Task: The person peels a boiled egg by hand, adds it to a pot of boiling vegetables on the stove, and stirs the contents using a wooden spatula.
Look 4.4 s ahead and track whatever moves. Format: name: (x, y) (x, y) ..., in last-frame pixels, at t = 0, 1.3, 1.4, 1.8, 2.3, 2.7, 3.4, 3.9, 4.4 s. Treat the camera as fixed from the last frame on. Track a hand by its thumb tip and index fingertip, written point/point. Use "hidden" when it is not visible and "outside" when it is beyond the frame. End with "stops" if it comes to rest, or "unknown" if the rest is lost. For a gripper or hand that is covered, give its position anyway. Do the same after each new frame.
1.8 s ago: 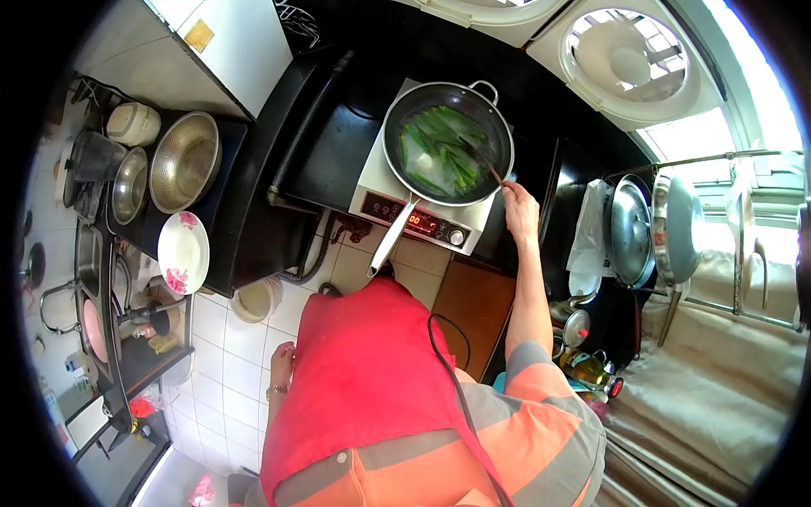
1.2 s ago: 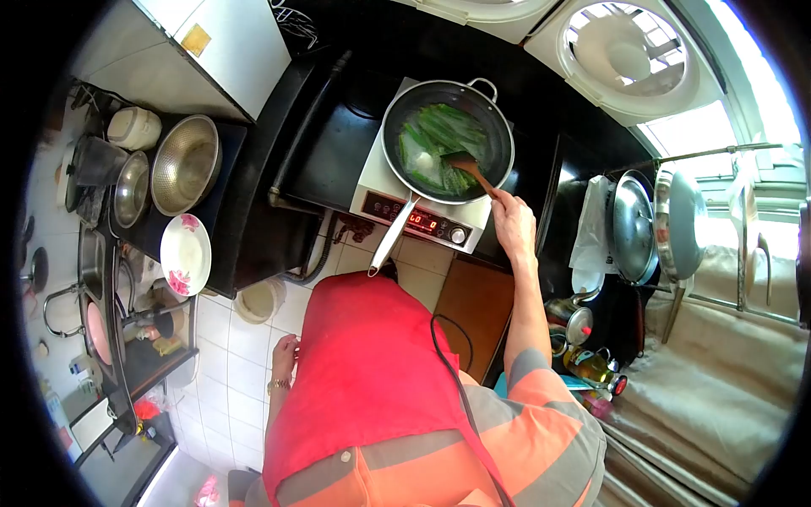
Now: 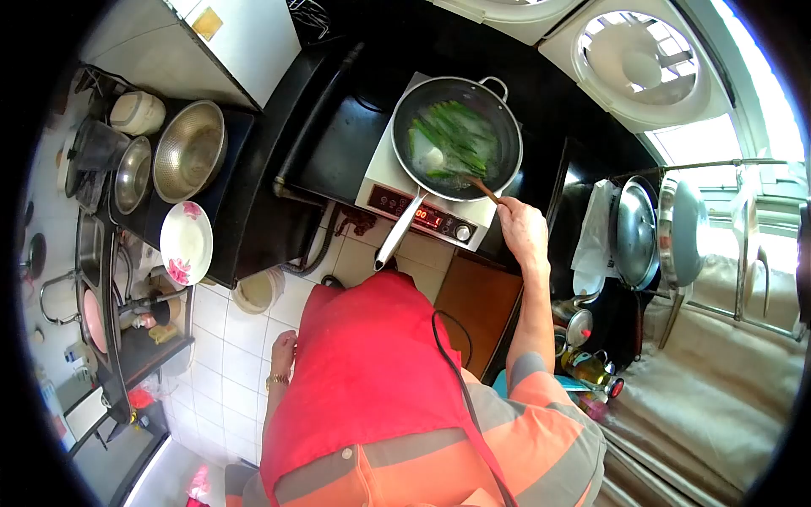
wooden spatula: (479, 185) (465, 165) (462, 167) (462, 158) (433, 173) (426, 176) stops
right hand: (502, 205)/(502, 201) (495, 203)/(490, 198) (493, 202)/(484, 199) (476, 208)/(462, 203) (445, 220)/(440, 216) (439, 223)/(435, 213) (435, 223)/(432, 208) stops

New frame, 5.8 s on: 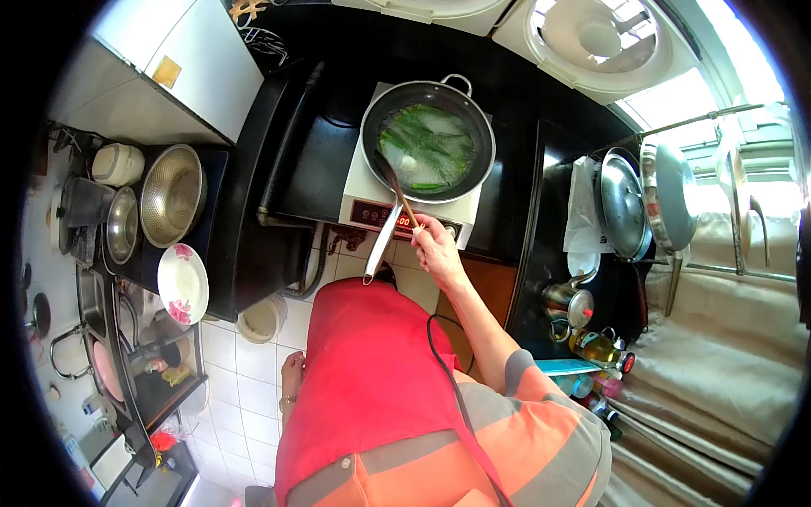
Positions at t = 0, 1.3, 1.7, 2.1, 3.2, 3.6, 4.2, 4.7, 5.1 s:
wooden spatula: (395, 188) (406, 179) (403, 180) (393, 179) (441, 199) (436, 192) (441, 205) (451, 186) (446, 141)
left hand: (301, 355)/(303, 351) (301, 355)/(303, 351) (301, 356)/(304, 354) (301, 361)/(304, 358) (271, 261)/(276, 251) (291, 367)/(294, 368) (289, 332)/(290, 326) (284, 354)/(286, 349) (294, 353)/(296, 347)
right hand: (415, 230)/(412, 220) (427, 225)/(430, 222) (427, 223)/(428, 223) (417, 223)/(421, 219) (460, 252)/(462, 248) (458, 240)/(461, 235) (466, 242)/(470, 233) (467, 202)/(466, 197) (460, 155)/(459, 149)

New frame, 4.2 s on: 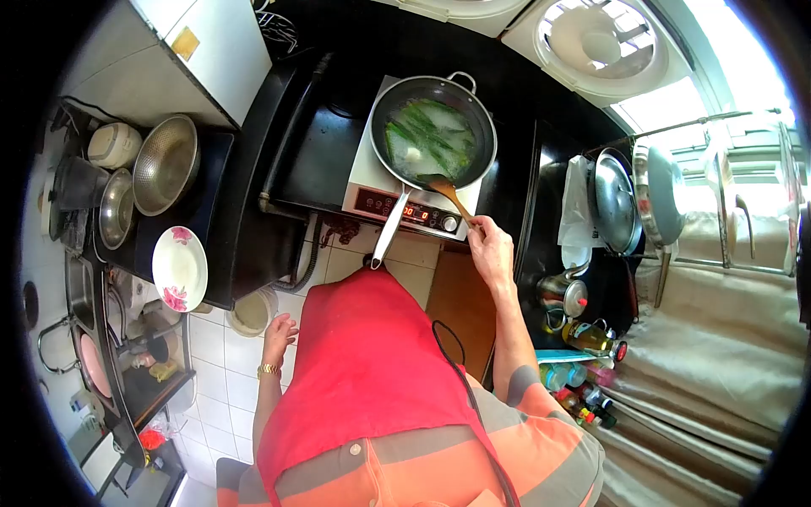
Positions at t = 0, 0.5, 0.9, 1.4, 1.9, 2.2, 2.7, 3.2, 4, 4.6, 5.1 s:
wooden spatula: (450, 193) (458, 176) (455, 133) (449, 126) (421, 143) (474, 144) (462, 142) (437, 113) (446, 185) (474, 126) (469, 143)
left hand: (288, 321)/(289, 315) (282, 345)/(283, 340) (292, 343)/(294, 338) (295, 338)/(296, 334) (291, 344)/(292, 339) (291, 341)/(292, 336) (289, 339)/(289, 335) (295, 350)/(295, 345) (294, 343)/(294, 338) stops
right hand: (473, 228)/(477, 220) (473, 192)/(471, 187) (468, 147)/(466, 142) (460, 137)/(458, 130) (450, 160)/(442, 152) (500, 165)/(496, 156) (487, 161)/(484, 148) (456, 129)/(452, 120) (474, 195)/(467, 189) (483, 143)/(484, 135) (494, 159)/(490, 151)

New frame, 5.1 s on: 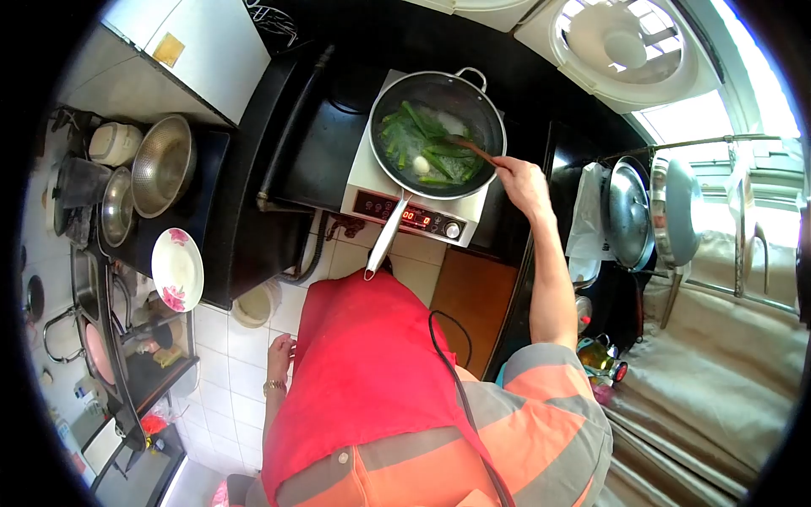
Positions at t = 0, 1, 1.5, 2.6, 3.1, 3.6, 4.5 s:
wooden spatula: (474, 148) (442, 114) (472, 127) (456, 154) (460, 166) (483, 148) (441, 120)
left hand: (289, 339)/(291, 334) (294, 347)/(295, 341) (322, 283)/(325, 275) (314, 295)/(317, 289) (295, 336)/(296, 334) (296, 325)/(295, 322) (299, 333)/(300, 330)
right hand: (500, 167)/(497, 158) (465, 132)/(461, 121) (493, 151)/(491, 140) (488, 180)/(485, 169) (490, 191)/(487, 182) (506, 171)/(503, 163) (460, 138)/(456, 129)

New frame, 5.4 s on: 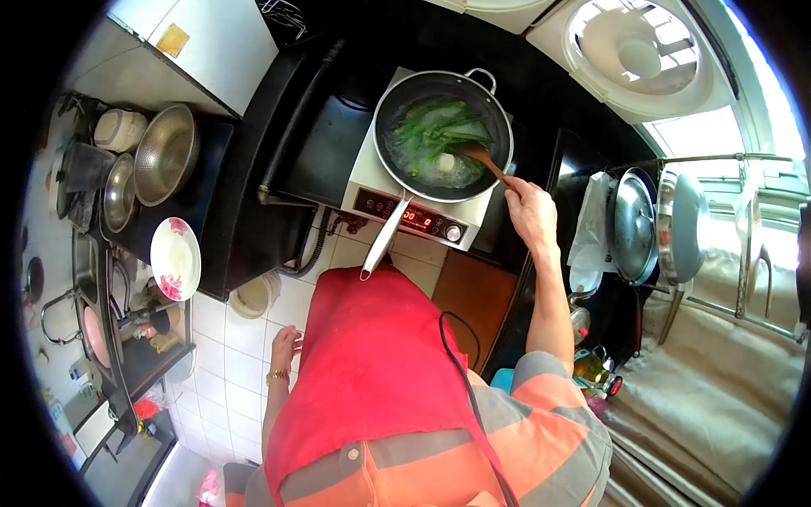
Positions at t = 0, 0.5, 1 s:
right hand: (511, 190)/(511, 179) (504, 198)/(504, 189) (492, 185)/(490, 175)

